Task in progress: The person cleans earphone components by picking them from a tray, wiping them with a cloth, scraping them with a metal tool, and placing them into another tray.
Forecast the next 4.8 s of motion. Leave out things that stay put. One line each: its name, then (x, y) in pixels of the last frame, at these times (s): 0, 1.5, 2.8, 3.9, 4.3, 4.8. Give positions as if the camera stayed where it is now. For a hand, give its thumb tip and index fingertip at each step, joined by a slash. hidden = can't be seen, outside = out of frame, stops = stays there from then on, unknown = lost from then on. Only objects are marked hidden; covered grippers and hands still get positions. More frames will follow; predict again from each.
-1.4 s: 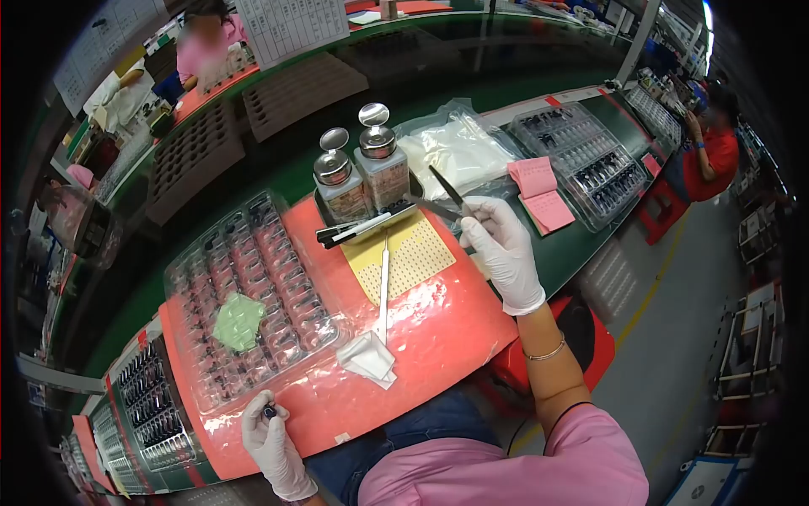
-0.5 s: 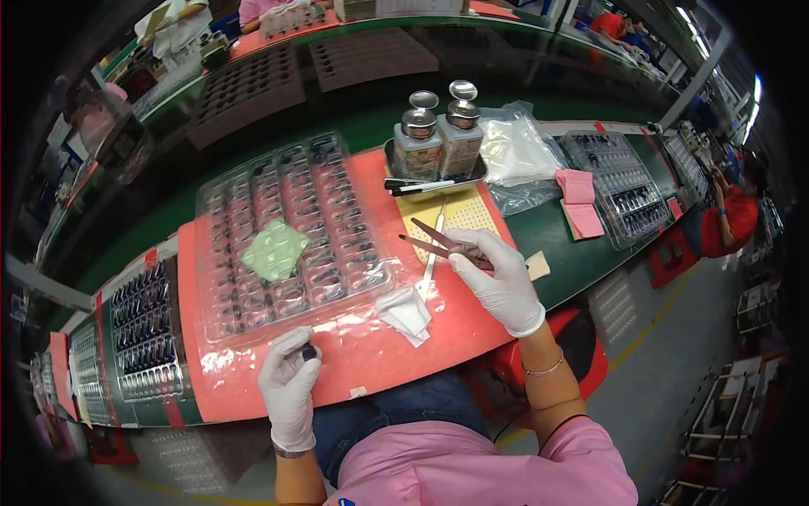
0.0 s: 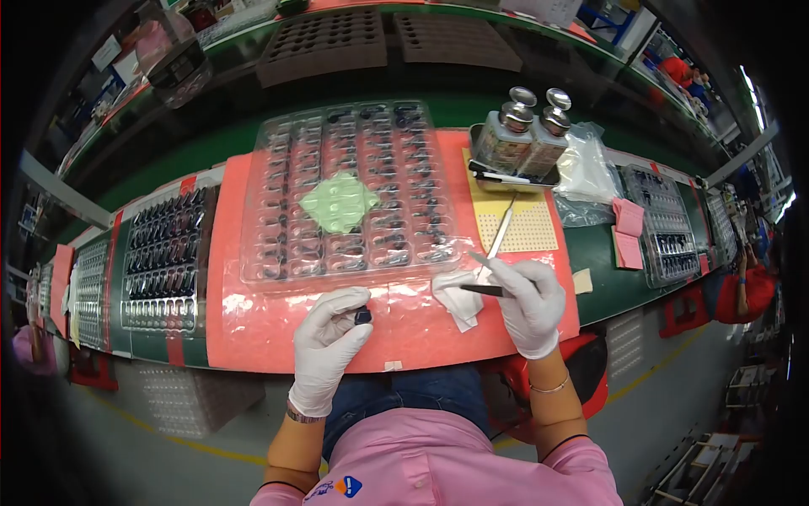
two-bladed metal scraping tool: (496, 283) (404, 342) (418, 339) stops
right hand: (491, 284)/(494, 259) (382, 340)/(385, 325) (395, 342)/(386, 329) (393, 348)/(381, 329) (394, 345)/(382, 326) (391, 342)/(386, 331)

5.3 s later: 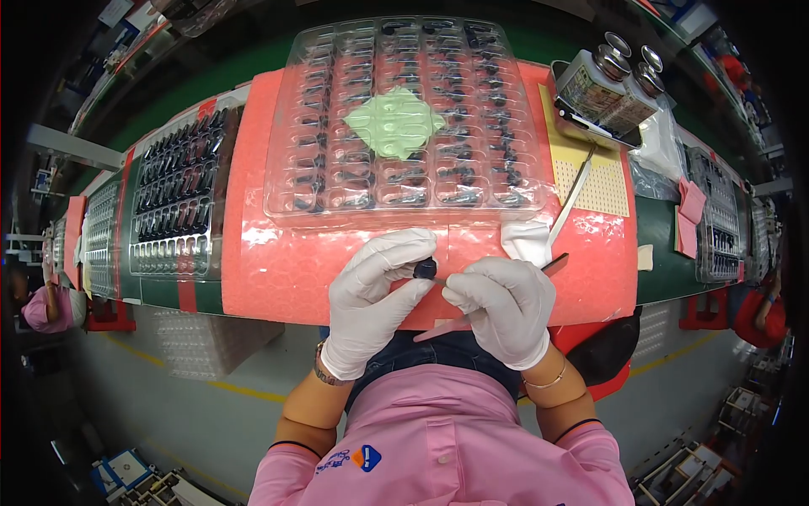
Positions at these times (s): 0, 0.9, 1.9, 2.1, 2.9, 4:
two-bladed metal scraping tool: (480, 310) (481, 319) (474, 351) (472, 356) (624, 214) (664, 232)
dark earphone shell: (425, 268) (428, 277) (429, 293) (430, 295) (412, 287) (397, 282)
left hand: (427, 287)/(426, 244) (427, 293)/(429, 254) (435, 311)/(431, 268) (439, 312)/(435, 268) (418, 316)/(417, 262) (407, 301)/(391, 258)
right hand: (450, 297)/(456, 281) (459, 295)/(471, 284) (467, 315)/(469, 307) (467, 318)/(468, 306) (629, 230)/(632, 214) (534, 256)/(541, 234)

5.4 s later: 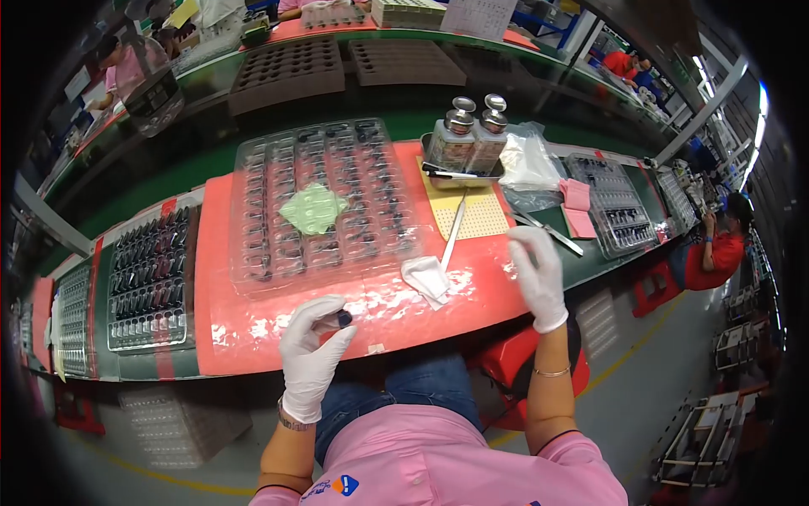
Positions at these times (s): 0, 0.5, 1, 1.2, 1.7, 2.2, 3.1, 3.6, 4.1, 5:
dark earphone shell: (344, 318) (334, 304) (323, 302) (320, 302) (334, 311) (353, 319) (336, 306) (351, 293) (327, 295) (348, 297)
white wiping cloth: (426, 280) (436, 258) (457, 115) (454, 117) (359, 315) (366, 324) (361, 314) (340, 318) (462, 254) (476, 249)
left hand: (353, 332)/(338, 302) (343, 319)/(328, 289) (328, 317)/(313, 289) (327, 316)/(311, 287) (339, 324)/(322, 299) (356, 328)/(342, 301) (342, 320)/(326, 293) (348, 323)/(333, 294) (313, 305)/(323, 283) (351, 313)/(329, 278)
right hand: (516, 248)/(514, 237) (452, 237)/(450, 233) (467, 120)/(466, 114) (469, 117)/(465, 110) (362, 299)/(357, 291) (360, 302)/(358, 299) (364, 307)/(357, 292) (367, 306)/(352, 290) (467, 242)/(464, 221) (396, 279)/(389, 249)

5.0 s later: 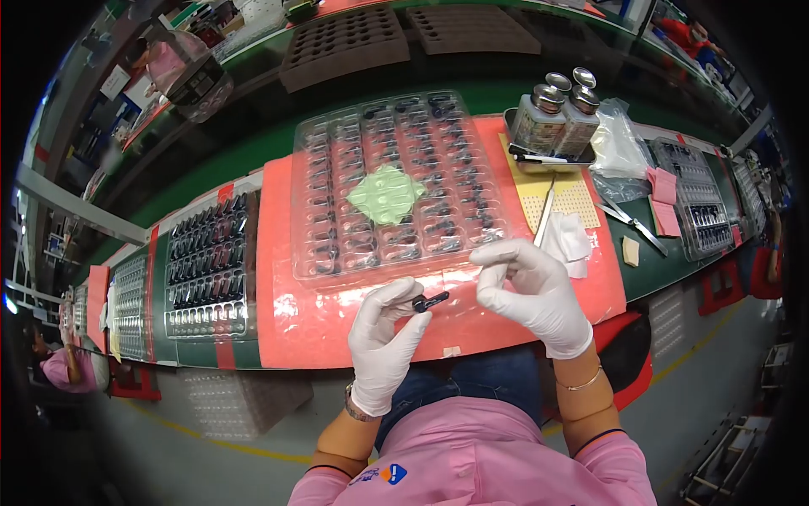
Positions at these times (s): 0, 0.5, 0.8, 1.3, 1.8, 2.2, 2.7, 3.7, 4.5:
dark earphone shell: (426, 302) (411, 316) (242, 303) (167, 298) hidden hidden hidden hidden hidden
dark earphone shell: hidden hidden hidden hidden hidden hidden (368, 95) (449, 330) (440, 316)
left hand: (428, 320)/(405, 281) (411, 327)/(385, 289) (248, 311)/(236, 293) (166, 298)/(161, 303) (213, 211)/(198, 195) (373, 106)/(371, 97) (373, 103)/(369, 95) (443, 339)/(431, 310) (439, 328)/(424, 289)
right hand: (483, 293)/(476, 255) (446, 306)/(446, 263) (429, 340)/(416, 312) (425, 342)/(416, 321) (428, 344)/(418, 325) (432, 344)/(423, 326) (434, 342)/(424, 323) (474, 325)/(482, 312) (574, 215)/(581, 202)

